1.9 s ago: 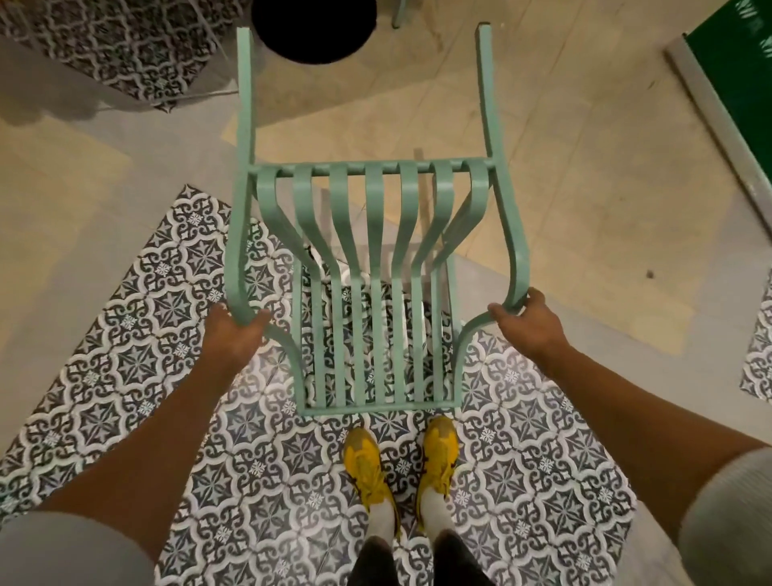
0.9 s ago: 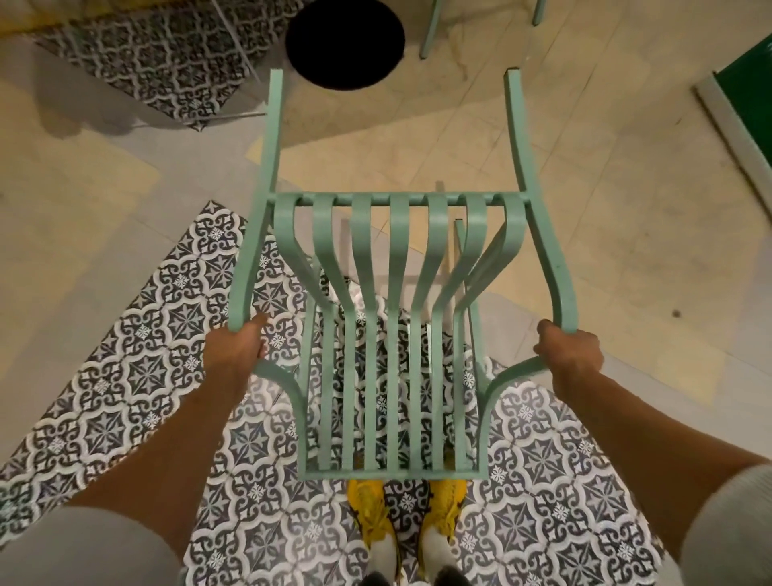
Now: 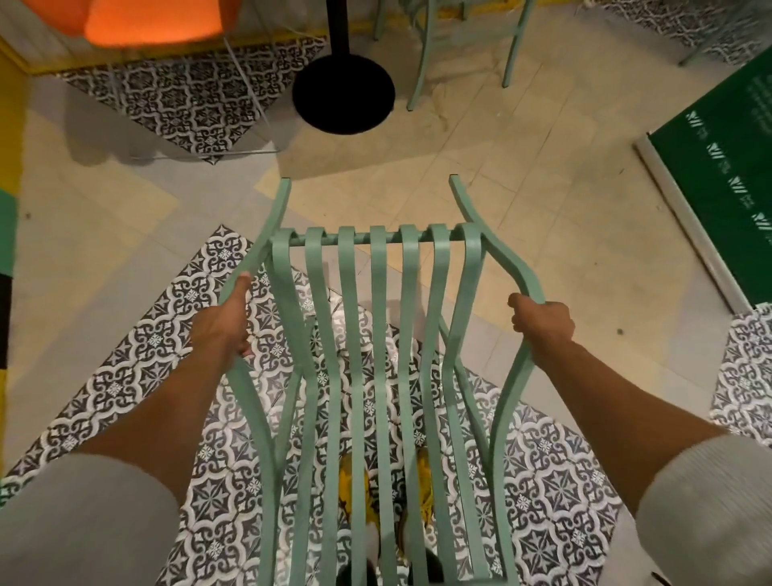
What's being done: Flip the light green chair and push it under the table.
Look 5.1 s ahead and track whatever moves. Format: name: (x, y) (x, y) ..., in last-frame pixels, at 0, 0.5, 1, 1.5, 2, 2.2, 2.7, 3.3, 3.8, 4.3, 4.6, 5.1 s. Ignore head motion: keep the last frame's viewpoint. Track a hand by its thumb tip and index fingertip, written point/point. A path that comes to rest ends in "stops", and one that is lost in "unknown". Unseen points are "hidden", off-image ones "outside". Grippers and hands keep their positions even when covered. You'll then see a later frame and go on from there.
left hand: (247, 269)/(246, 321) (255, 254)/(248, 297) (279, 346)/(276, 382) (273, 375)/(270, 382) (268, 363)/(262, 372) (268, 344)/(259, 352) (268, 371)/(265, 386) (266, 385)/(256, 410) (270, 370)/(252, 391) (269, 349)/(251, 367) (275, 347)/(247, 359) (377, 428)/(349, 421)
right hand: (511, 297)/(518, 313) (492, 360)/(491, 379) (496, 347)/(499, 361) (502, 333)/(504, 345) (491, 337)/(500, 353) (493, 364)/(506, 389) (501, 356)/(505, 389) (503, 344)/(511, 373) (500, 337)/(512, 362) (495, 319)/(508, 339) (488, 318)/(509, 325) (447, 400)/(464, 393)

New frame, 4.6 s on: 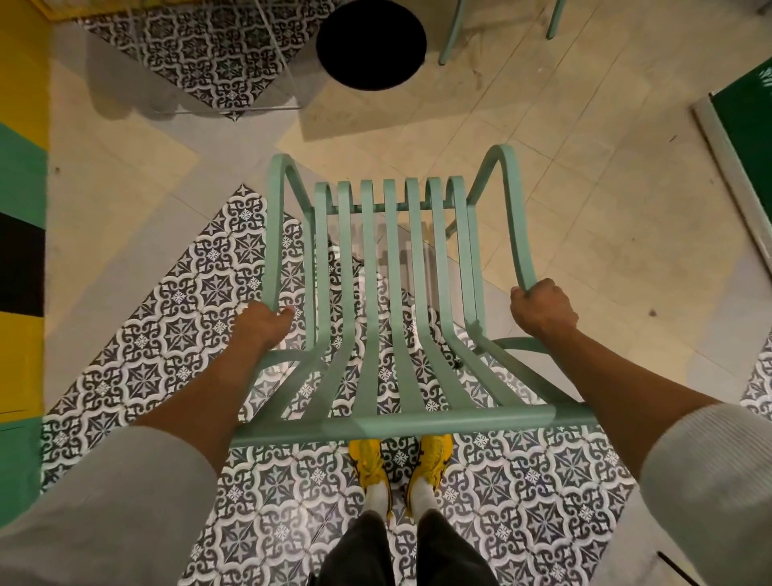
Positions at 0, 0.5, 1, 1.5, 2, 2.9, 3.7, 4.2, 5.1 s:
light green slatted chair: (397, 320) (400, 320) (399, 313) (391, 306) (415, 253) (426, 190) (420, 128) (414, 88) (400, 49)
left hand: (292, 306)/(264, 317) (394, 389)/(364, 381) (343, 437)/(332, 421) (360, 430)/(342, 413) (373, 361)/(364, 349) (393, 262)/(389, 253) (396, 159)/(387, 158) (391, 80)/(387, 85) outside
right hand: (515, 287)/(537, 296) (469, 366)/(486, 361) (461, 425)/(496, 405) (465, 413)/(492, 388) (479, 350)/(510, 336) (508, 244)/(522, 238) (513, 139)/(501, 135) (494, 59)/(481, 58) outside

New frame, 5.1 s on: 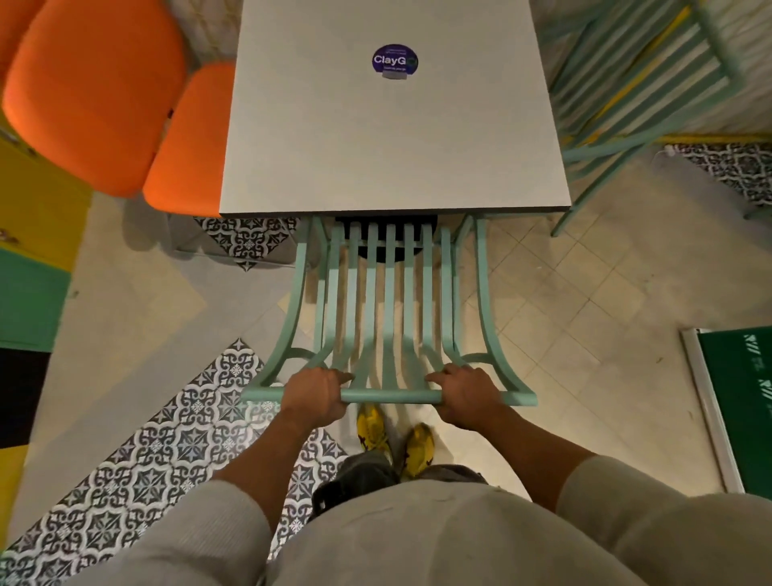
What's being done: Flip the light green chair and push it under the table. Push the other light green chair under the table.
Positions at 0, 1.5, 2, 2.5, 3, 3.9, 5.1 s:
light green slatted chair: (388, 317) (396, 292) (396, 290) (657, 97) stops
left hand: (350, 394)/(350, 370) (361, 359)/(359, 341) (370, 371)/(354, 344) (402, 382)/(375, 346) (591, 391)/(555, 346) outside/(763, 299) outside/(752, 66)
right hand: (429, 400)/(427, 375) (440, 362)/(443, 349) (429, 372)/(443, 340) (449, 365)/(460, 329) (660, 424)/(683, 414) outside outside

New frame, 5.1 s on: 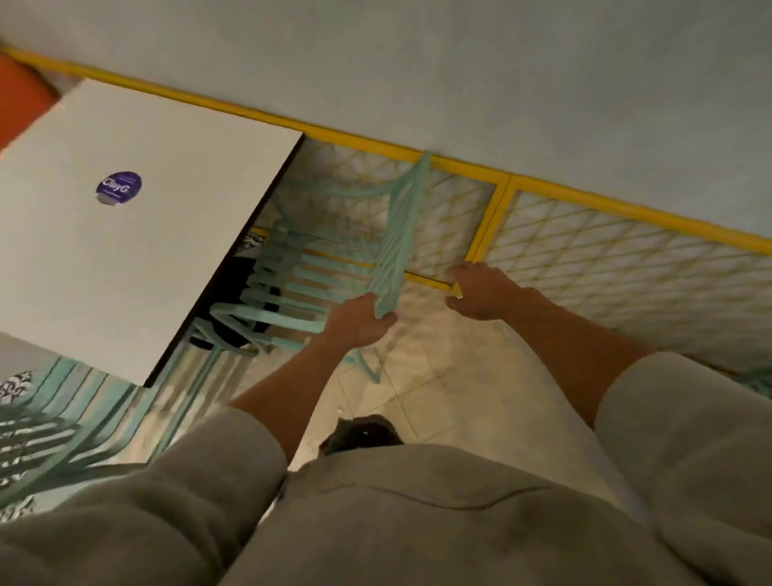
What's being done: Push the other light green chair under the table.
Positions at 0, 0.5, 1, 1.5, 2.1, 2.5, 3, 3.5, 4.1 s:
light green slatted chair: (332, 266) (340, 260) (343, 253) (349, 249) (356, 242) (344, 232) (347, 227) (354, 218) (348, 217)
left hand: (403, 309)/(377, 307) (416, 280)/(392, 281) (406, 272)/(391, 280) (404, 283)/(394, 281) (402, 286)/(392, 283) (389, 278)/(380, 276) (392, 278)/(382, 277) (412, 256)/(361, 266) (384, 293)/(349, 345)
right hand: (446, 299)/(450, 270) (432, 227)/(423, 207) (415, 216)/(394, 206) (422, 211)/(402, 216) (429, 216)/(406, 224) (415, 207)/(394, 217) (416, 209)/(396, 217) (429, 220)/(399, 214) (398, 262)/(360, 262)

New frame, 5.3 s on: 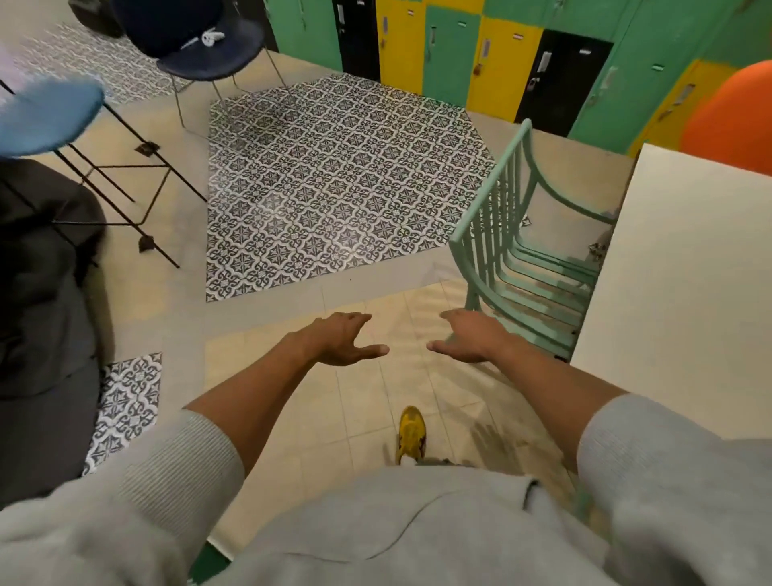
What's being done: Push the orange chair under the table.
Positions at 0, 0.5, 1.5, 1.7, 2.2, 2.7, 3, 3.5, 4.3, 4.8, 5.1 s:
orange padded chair: (733, 121) (733, 121) (733, 121) (733, 121) (733, 121) (733, 121) (733, 121) (733, 121) outside stops
left hand: (388, 349)/(368, 312) (379, 176)/(365, 174) (503, 21)/(503, 35) outside outside outside outside outside outside outside outside
right hand: (427, 345)/(443, 312) (427, 190)/(441, 171) (523, 80)/(546, 84) (571, 46)/(593, 54) outside outside outside outside outside outside outside

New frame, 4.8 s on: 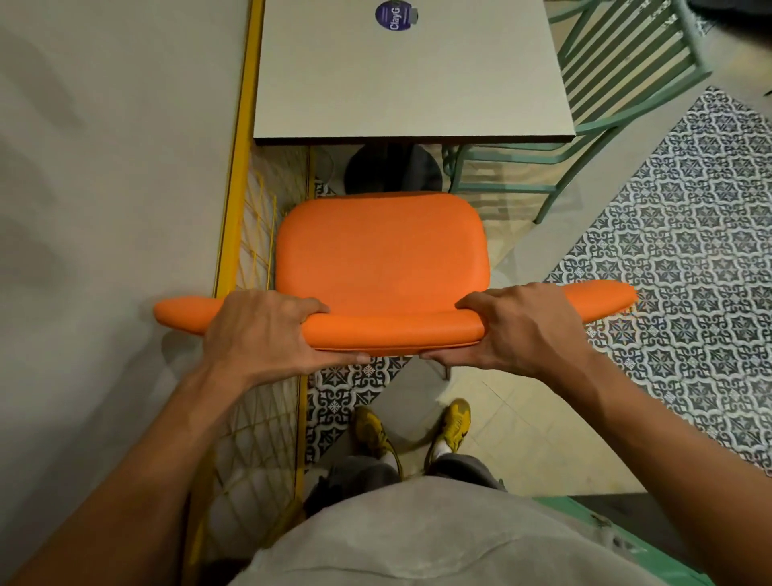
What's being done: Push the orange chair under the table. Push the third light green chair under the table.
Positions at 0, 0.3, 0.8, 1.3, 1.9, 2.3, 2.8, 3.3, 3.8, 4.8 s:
orange padded chair: (386, 284) (386, 280) (386, 261) (389, 243) (387, 237) (386, 239) (386, 237) (346, 238) stops
left hand: (367, 362)/(327, 312) (367, 358)/(325, 314) (370, 333)/(323, 294) (380, 297)/(328, 267) (370, 286)/(328, 254) (369, 290)/(331, 252) (441, 304)/(408, 260) (696, 281)/(654, 222) outside/(760, 234) outside/(753, 37)
right hand: (429, 356)/(468, 316) (433, 352)/(473, 314) (433, 328)/(477, 295) (439, 290)/(488, 264) (429, 283)/(482, 260) (428, 289)/(474, 262) (475, 289)/(517, 258) (700, 283)/(719, 253) outside outside

